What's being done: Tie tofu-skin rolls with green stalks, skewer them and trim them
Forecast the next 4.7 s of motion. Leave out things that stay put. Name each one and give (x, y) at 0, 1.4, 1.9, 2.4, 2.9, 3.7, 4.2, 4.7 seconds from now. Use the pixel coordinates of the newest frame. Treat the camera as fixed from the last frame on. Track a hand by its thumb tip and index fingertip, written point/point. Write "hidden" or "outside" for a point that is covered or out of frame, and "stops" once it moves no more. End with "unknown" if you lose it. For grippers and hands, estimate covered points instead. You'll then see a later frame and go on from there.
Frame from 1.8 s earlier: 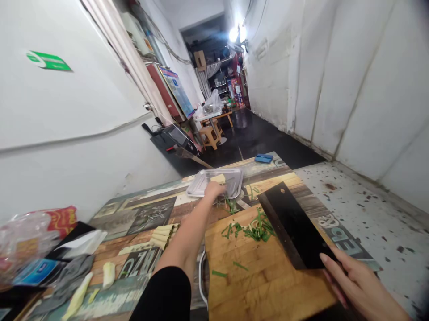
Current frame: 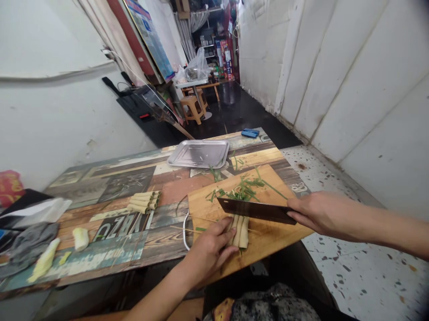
black cleaver: (265, 211) (272, 196) (251, 206) (242, 214) (242, 211) (241, 211) (254, 189) (277, 184)
skewered tofu-skin rolls: (238, 231) (201, 213) (207, 214) (214, 215) (214, 215) (215, 216) (168, 222) (135, 204)
left hand: (235, 247)/(239, 231) (207, 232)/(193, 206) (206, 230)/(202, 207) (217, 222)/(209, 211) (218, 222)/(210, 210) (218, 223)/(212, 212) (170, 229)/(160, 208) (110, 222)/(129, 194)
right hand: (289, 213)/(295, 219) (288, 206)/(303, 217) (268, 215)/(270, 223) (259, 220)/(260, 220) (260, 217)/(263, 223) (254, 214)/(258, 220) (273, 195)/(273, 203) (289, 199)/(291, 205)

